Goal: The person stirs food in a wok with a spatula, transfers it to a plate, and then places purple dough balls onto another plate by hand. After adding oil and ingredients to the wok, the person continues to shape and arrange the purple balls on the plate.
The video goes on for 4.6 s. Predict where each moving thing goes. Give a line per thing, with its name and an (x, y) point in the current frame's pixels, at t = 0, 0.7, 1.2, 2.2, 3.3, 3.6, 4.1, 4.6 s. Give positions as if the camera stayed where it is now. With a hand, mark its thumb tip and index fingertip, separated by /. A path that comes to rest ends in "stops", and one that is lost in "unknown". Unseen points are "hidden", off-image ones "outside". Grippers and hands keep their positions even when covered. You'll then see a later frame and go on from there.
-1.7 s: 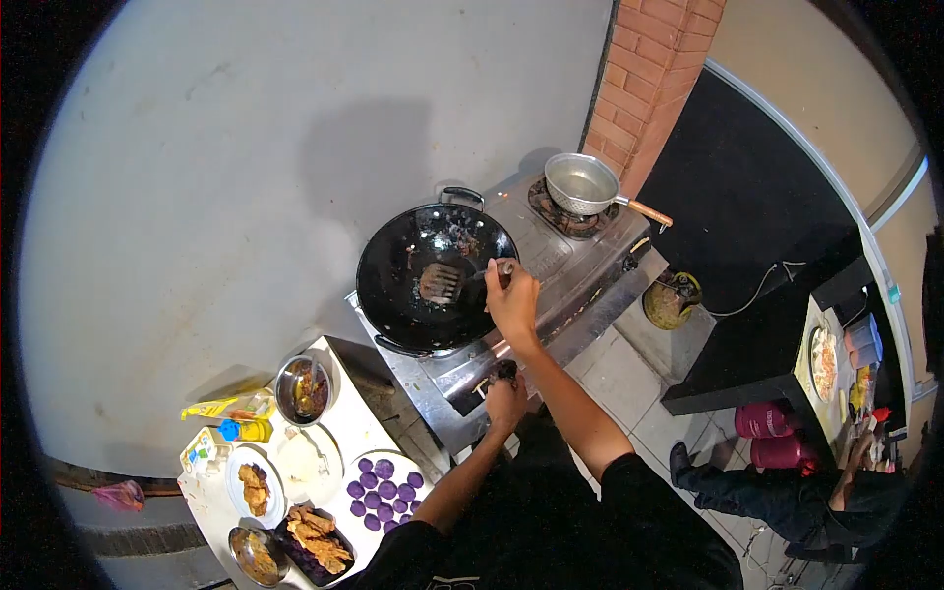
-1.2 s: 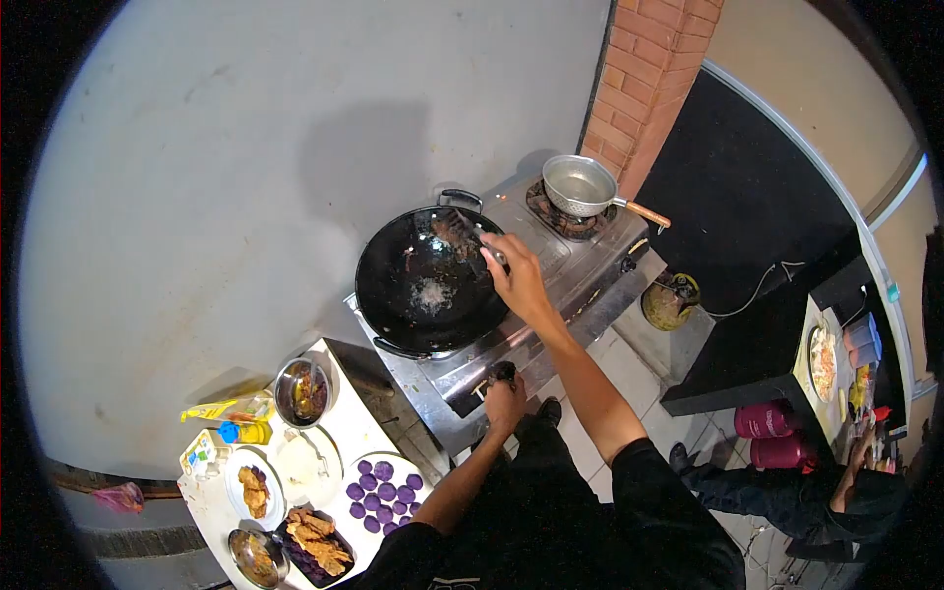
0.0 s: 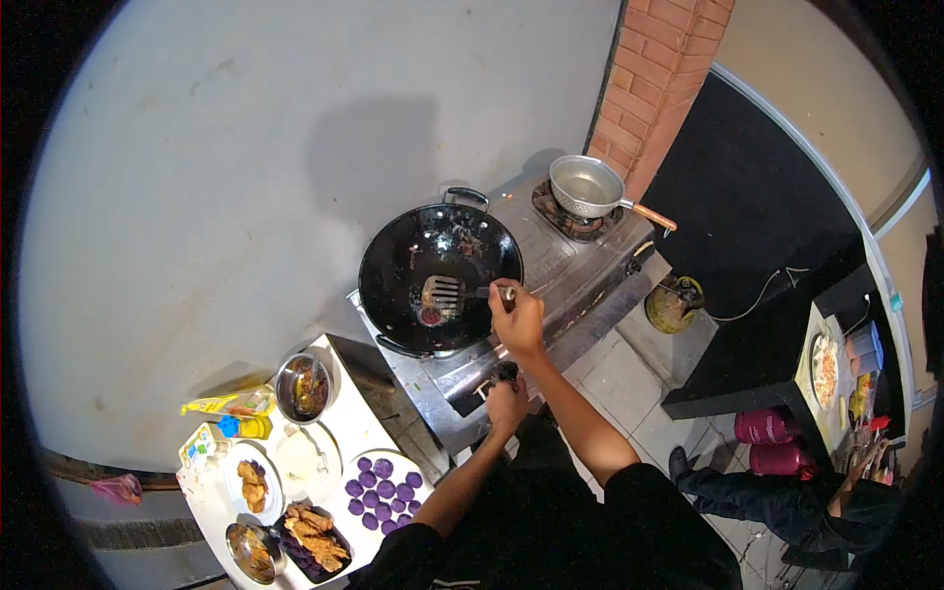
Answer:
slotted metal spatula: (470, 294) (471, 305) (471, 308) (470, 317) (463, 317) (466, 313) (472, 301) (478, 309)
fried purple dough ball: (429, 316) (428, 329) (424, 333) (422, 334) (418, 334) (426, 335) (439, 333) (445, 337)
right hand: (492, 288)/(495, 288) (504, 297)/(503, 296) (503, 287)/(500, 296) (499, 302)/(499, 314) (501, 294)/(500, 307) (497, 298)/(499, 310) (500, 298)/(500, 296) (515, 282)/(516, 292)

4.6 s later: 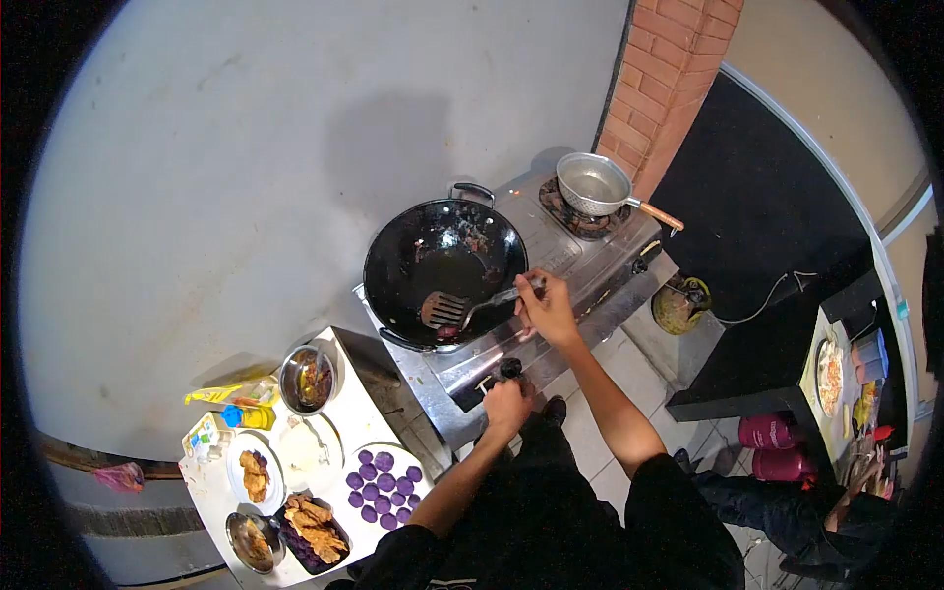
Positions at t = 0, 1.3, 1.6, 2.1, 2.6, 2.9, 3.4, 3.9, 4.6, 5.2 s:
fried purple dough ball: (447, 332) (446, 330) (449, 332) (443, 333) (433, 330) (435, 327) (444, 325) (446, 325) (448, 325) (441, 314)
right hand: (518, 278)/(519, 288) (502, 300)/(503, 301) (520, 292)/(521, 299) (515, 281)/(516, 294) (506, 289)/(507, 305) (506, 288)/(506, 303) (508, 307)/(509, 305) (519, 321)/(514, 313) (518, 311)/(517, 312) (516, 268)/(513, 282)

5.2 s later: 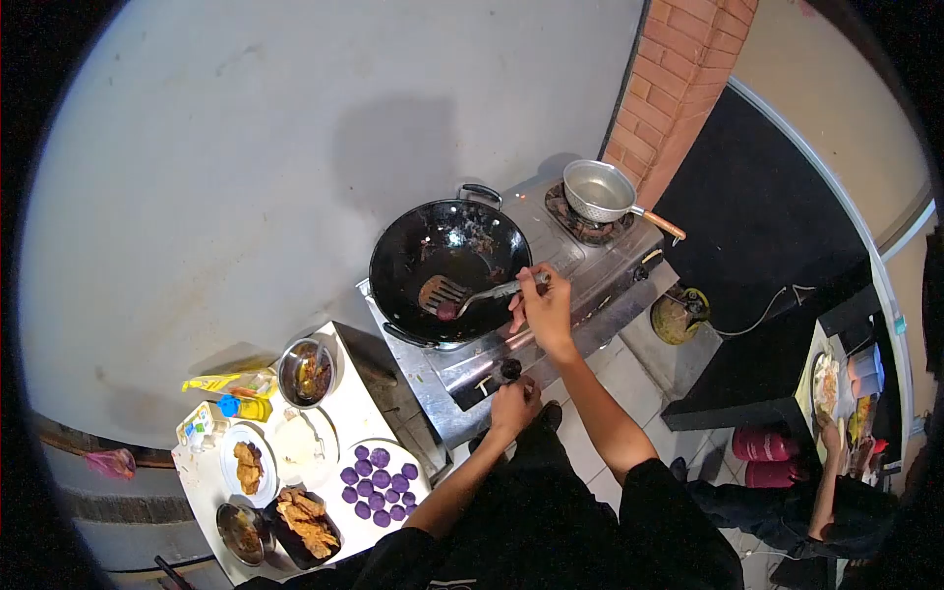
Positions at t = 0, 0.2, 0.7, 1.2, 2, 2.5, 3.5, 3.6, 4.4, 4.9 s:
slotted metal spatula: (481, 295) (482, 282) (484, 270) (492, 266) (502, 263) (504, 266) (482, 313) (482, 312) (487, 309) (480, 289)
fried purple dough ball: (447, 310) (445, 297) (443, 285) (453, 279) (463, 276) (465, 276) (451, 319) (452, 319) (452, 319) (440, 300)
left hand: (536, 389)/(532, 385) (537, 393)/(530, 395) (430, 354)/(435, 371) (405, 331)/(402, 349) (399, 328)/(394, 345) (398, 323)/(395, 351) (398, 328)/(400, 351) (398, 328)/(400, 350) (399, 326)/(403, 350) (395, 334)/(398, 354)
right hand: (522, 268)/(520, 281) (528, 256)/(523, 267) (535, 246)/(529, 257) (541, 241)/(536, 254) (553, 240)/(548, 252) (553, 248)/(549, 259) (525, 331)/(520, 324) (526, 331)/(521, 323) (532, 294)/(527, 303) (526, 268)/(522, 282)

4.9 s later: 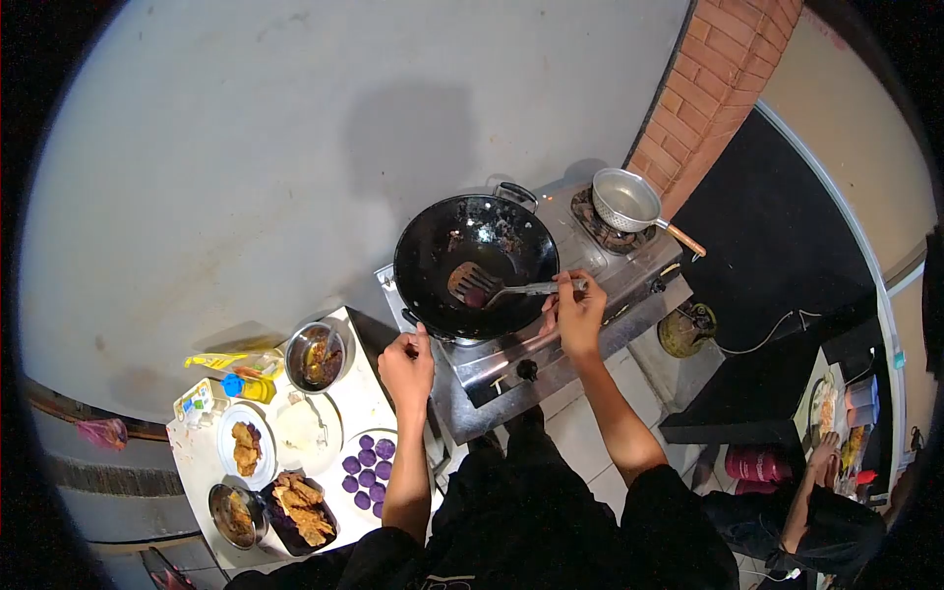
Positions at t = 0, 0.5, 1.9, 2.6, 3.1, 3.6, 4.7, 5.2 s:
slotted metal spatula: (513, 289) (508, 287) (465, 289) (251, 409) (251, 432) (248, 424) (512, 333) (585, 348)
fried purple dough ball: (474, 296) (468, 293) (417, 317) (235, 428) (242, 436) (249, 440) hidden hidden
left hand: (421, 327)/(421, 347) (420, 329)/(420, 344) (464, 379)/(465, 390) (473, 421)/(479, 426) (452, 416)/(460, 422) (437, 409)/(446, 416) (472, 405)/(475, 398) (420, 327)/(422, 342)
right hand: (562, 273)/(556, 286) (557, 269)/(550, 282) (519, 245)/(514, 263) (250, 403)/(254, 404) (255, 438)/(256, 433) (257, 435)/(255, 425) (596, 365)/(573, 354) (650, 371)/(630, 362)

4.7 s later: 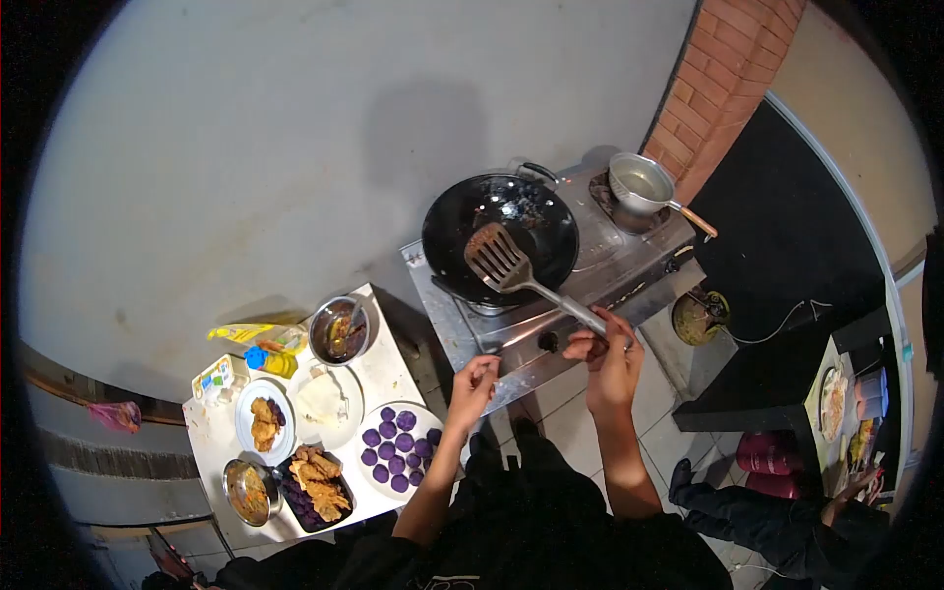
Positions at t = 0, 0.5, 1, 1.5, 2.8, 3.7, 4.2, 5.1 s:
slotted metal spatula: (538, 288) (612, 308) (620, 308) (626, 298) (387, 350) (350, 345) stops
left hand: (496, 367)/(499, 362) (449, 290)/(450, 306) (454, 287)/(444, 299) (445, 281)/(431, 291) (417, 427)/(412, 426) (417, 426)/(410, 425) (431, 426)/(419, 426) (438, 441)/(427, 436)
right hand: (616, 319)/(595, 310) (666, 332)/(647, 324) (674, 334)/(655, 325) (681, 327)/(662, 320) (428, 354)/(417, 354) (364, 359)/(371, 367) (454, 408)/(454, 417) (466, 414)/(465, 420)

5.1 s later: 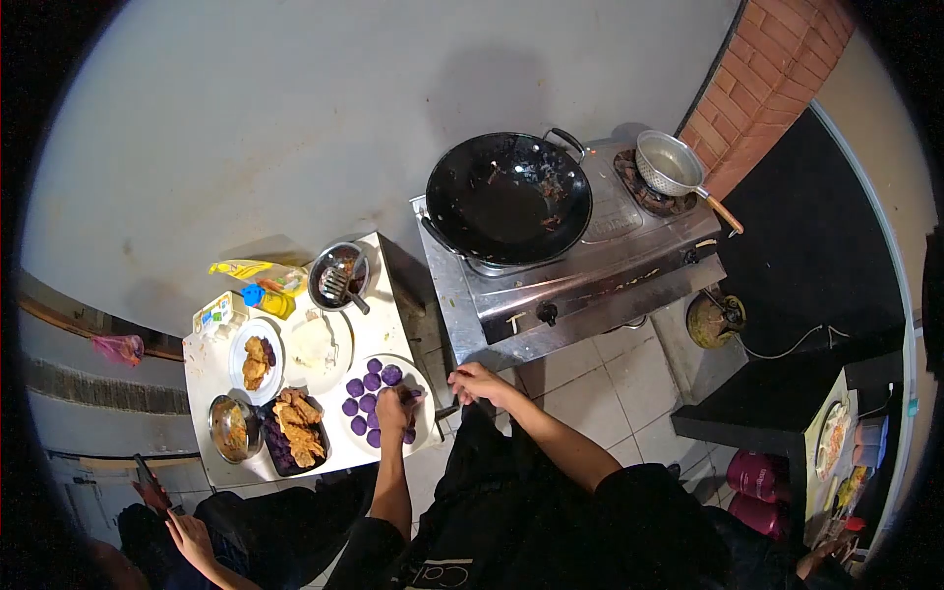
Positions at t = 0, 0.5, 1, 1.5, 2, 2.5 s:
raw purple dough ball: (416, 395) (465, 351) (499, 340) (507, 336) (516, 338) (530, 342)
left hand: (420, 400)/(409, 393) (458, 348)/(460, 341) (489, 342)/(492, 328) (499, 352)/(499, 320) (509, 340)/(511, 315) (529, 339)/(512, 298)
right hand: (450, 376)/(450, 382) (472, 361)/(471, 363) (505, 348)/(503, 337) (518, 349)/(509, 321) (520, 356)/(528, 321) (528, 366)/(526, 323)

